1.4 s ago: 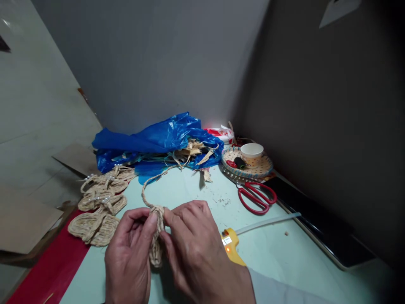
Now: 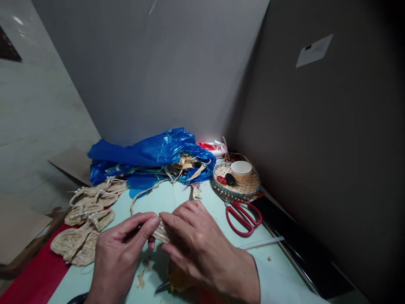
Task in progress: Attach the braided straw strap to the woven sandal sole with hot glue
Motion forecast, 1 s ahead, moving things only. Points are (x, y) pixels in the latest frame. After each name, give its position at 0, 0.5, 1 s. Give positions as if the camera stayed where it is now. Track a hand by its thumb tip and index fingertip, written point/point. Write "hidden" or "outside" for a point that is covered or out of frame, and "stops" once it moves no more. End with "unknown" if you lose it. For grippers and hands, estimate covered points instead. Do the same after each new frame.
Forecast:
woven straw sandal sole with braided strap: (163, 231) (168, 226) (168, 227)
left hand: (160, 220)/(159, 218) (168, 213)/(168, 214) (149, 218)/(151, 223)
right hand: (161, 247)/(159, 228) (174, 236)/(166, 224) (177, 231)/(174, 219)

